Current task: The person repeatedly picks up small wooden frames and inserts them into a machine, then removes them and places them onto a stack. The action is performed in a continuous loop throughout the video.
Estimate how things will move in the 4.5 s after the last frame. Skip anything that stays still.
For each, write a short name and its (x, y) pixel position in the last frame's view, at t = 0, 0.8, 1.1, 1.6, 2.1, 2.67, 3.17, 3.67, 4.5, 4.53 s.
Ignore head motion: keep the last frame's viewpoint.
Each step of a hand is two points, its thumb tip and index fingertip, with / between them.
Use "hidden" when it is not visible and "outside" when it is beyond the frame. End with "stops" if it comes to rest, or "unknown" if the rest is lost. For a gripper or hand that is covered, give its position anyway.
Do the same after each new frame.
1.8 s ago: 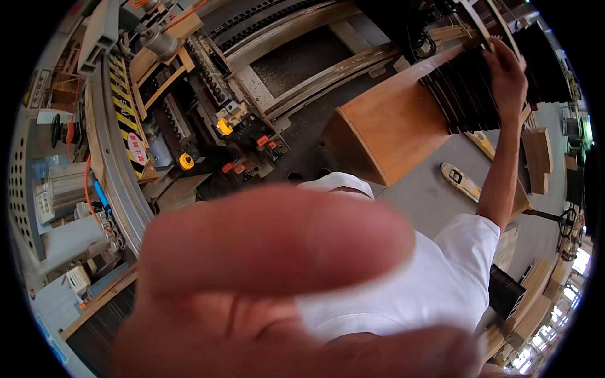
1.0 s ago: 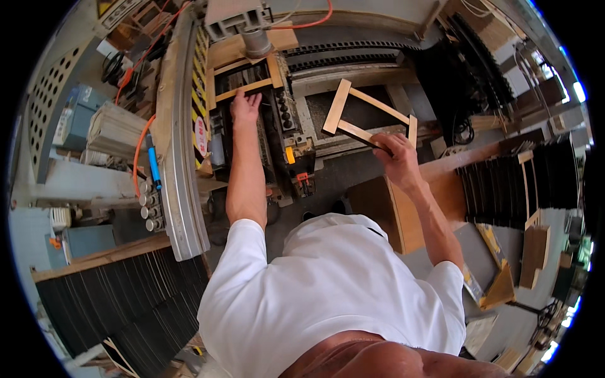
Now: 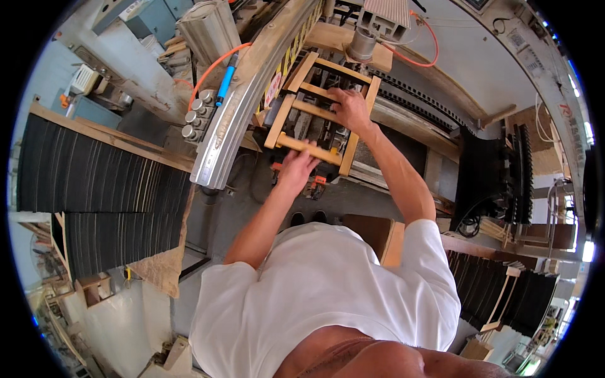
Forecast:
small wooden frame: (311, 129) (308, 172) (302, 172) (284, 186) (278, 197) (257, 215) (166, 270) (61, 240) stops
small wooden frame: (333, 83) (324, 67) (326, 65) (325, 69) (324, 66) (322, 63) (328, 66) stops
left hand: (305, 151)/(307, 142) (283, 201)/(283, 189) (278, 202)/(278, 190) (258, 215)/(258, 203) (257, 221)/(256, 213) (253, 229)/(250, 222) (172, 290)/(168, 279) (57, 274)/(59, 264) (68, 264)/(61, 266) (69, 264)/(61, 267)
right hand: (335, 106)/(330, 94) (325, 86)/(316, 75) (326, 82)/(318, 71) (316, 88)/(312, 71) (321, 85)/(313, 72) (326, 83)/(318, 68) (328, 80)/(322, 64) (291, 104)/(293, 94) (296, 211)/(296, 206) (296, 212)/(296, 207)

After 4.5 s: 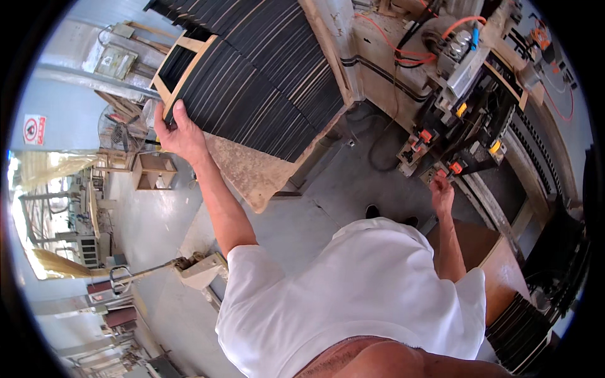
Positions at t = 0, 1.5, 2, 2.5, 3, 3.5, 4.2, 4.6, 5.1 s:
small wooden frame: (505, 78) (505, 78) (505, 78) (507, 105) (490, 116) (478, 150) (431, 149) (436, 154) (449, 159)
small wooden frame: hidden (539, 349) (560, 207) (508, 106) (504, 87) (497, 79) (503, 76) stops
left hand: (179, 102)/(161, 104) (489, 99)/(484, 98) (488, 79)/(483, 81) (488, 121)/(491, 115) (469, 131)/(469, 124) (446, 167)/(447, 157) (408, 164)/(409, 159) (412, 165)/(412, 161) (422, 168)/(421, 164)
right hand: (434, 183)/(435, 179) (530, 355)/(532, 356) (544, 230)/(550, 228) (500, 125)/(504, 117) (499, 101)/(502, 95) (494, 94)/(494, 88) (498, 90)/(500, 81) (495, 92)/(497, 77) (492, 88)/(494, 78)

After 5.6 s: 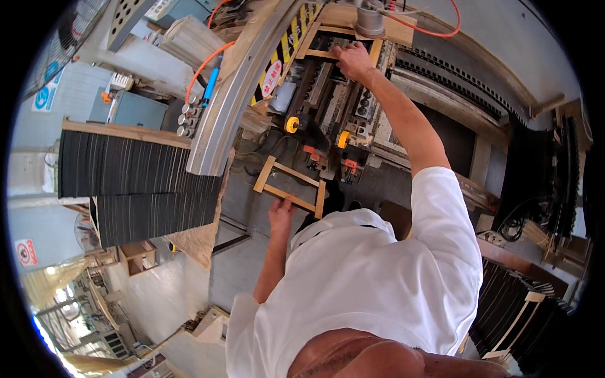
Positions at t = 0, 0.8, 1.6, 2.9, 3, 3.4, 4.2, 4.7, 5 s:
small wooden frame: (291, 186) (157, 254) (91, 219) stops
small wooden frame: (338, 45) (345, 44) (345, 44) (345, 44) (345, 44) (345, 44) (335, 84) (324, 102) (314, 144)
small wooden frame: (515, 325) hidden hidden (522, 316) (528, 316) (506, 237) (336, 77) (346, 59) (344, 54)
left hand: (288, 198)/(289, 193) (174, 266)/(171, 254) (89, 222)/(95, 214) (309, 176)/(314, 176) (314, 157)/(318, 157) (338, 61)/(343, 67) (331, 109)/(335, 101) (324, 124)/(325, 114) (311, 171)/(312, 159)
right hand: (341, 62)/(338, 51) (350, 58)/(347, 43) (314, 153)/(316, 144) (512, 323)/(518, 322) (514, 324)/(520, 323) (483, 272)/(490, 267) (347, 105)/(346, 96) (355, 83)/(354, 77) (353, 76)/(349, 71)

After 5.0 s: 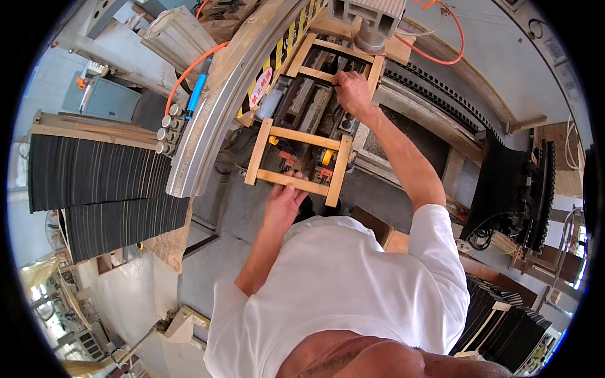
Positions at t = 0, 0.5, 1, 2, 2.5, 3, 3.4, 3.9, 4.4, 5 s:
small wooden frame: (298, 161) (290, 171) (274, 183) (277, 191) (271, 197) (225, 218) (90, 260) (65, 209) (60, 228) (61, 233)
small wooden frame: (336, 64) (330, 61) (342, 53) (331, 54) (331, 51) (331, 47) (338, 49) (339, 55) stops
left hand: (291, 185)/(292, 172) (280, 198)/(282, 184) (265, 206)/(269, 194) (268, 207)/(270, 198) (267, 212)/(269, 204) (230, 238)/(224, 226) (90, 285)/(88, 272) (60, 228)/(66, 222) (71, 222)/(62, 214) (53, 234)/(45, 229)
right hand: (341, 88)/(337, 82) (334, 82)/(330, 77) (343, 77)/(340, 68) (337, 73)/(334, 66) (335, 73)/(334, 63) (339, 70)/(340, 63) (330, 65)/(335, 60) (277, 163)/(280, 160) (279, 196)/(282, 194) (337, 221)/(342, 216)

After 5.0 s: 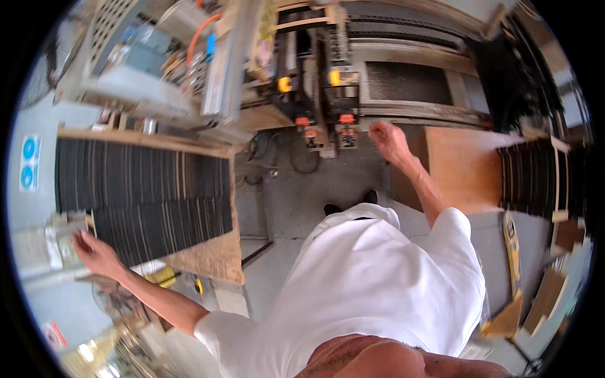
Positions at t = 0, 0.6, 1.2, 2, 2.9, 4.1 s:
small wooden frame: (304, 15) (304, 15) (304, 15) (310, 46) (321, 96) (318, 108)
small wooden frame: (562, 178) (560, 177) (514, 91) (308, 37) (303, 21) (305, 16)
left hand: (84, 231)/(74, 234) (305, 110)/(304, 106) (294, 25)/(299, 34) (311, 68)/(311, 63) (311, 132)/(309, 122) (309, 136)/(309, 128)
right hand: (373, 135)/(375, 129) (553, 188)/(560, 185) (516, 131)/(519, 125) (325, 59)/(323, 52) (311, 37)/(306, 35) (308, 31)/(295, 21)

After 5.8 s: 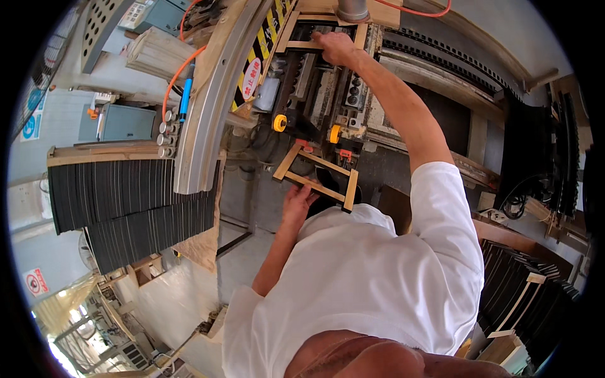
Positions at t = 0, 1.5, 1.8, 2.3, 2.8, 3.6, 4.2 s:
small wooden frame: (317, 175) (99, 291) (89, 241) (87, 257) (87, 257) hidden hidden
small wooden frame: (518, 305) (518, 305) (518, 305) (518, 305) (518, 305) (527, 293) (467, 194)
left hand: (308, 185)/(309, 178) (101, 295)/(98, 285) (88, 251)/(90, 246) (83, 281)/(81, 276) (263, 212)/(270, 210) (295, 116)/(301, 116) (318, 41)/(321, 44)
right hand: (327, 50)/(316, 35) (296, 56)/(296, 41) (265, 132)/(263, 121) (319, 161)/(321, 151) (488, 244)/(499, 238) (513, 306)/(519, 304) (452, 233)/(460, 230)

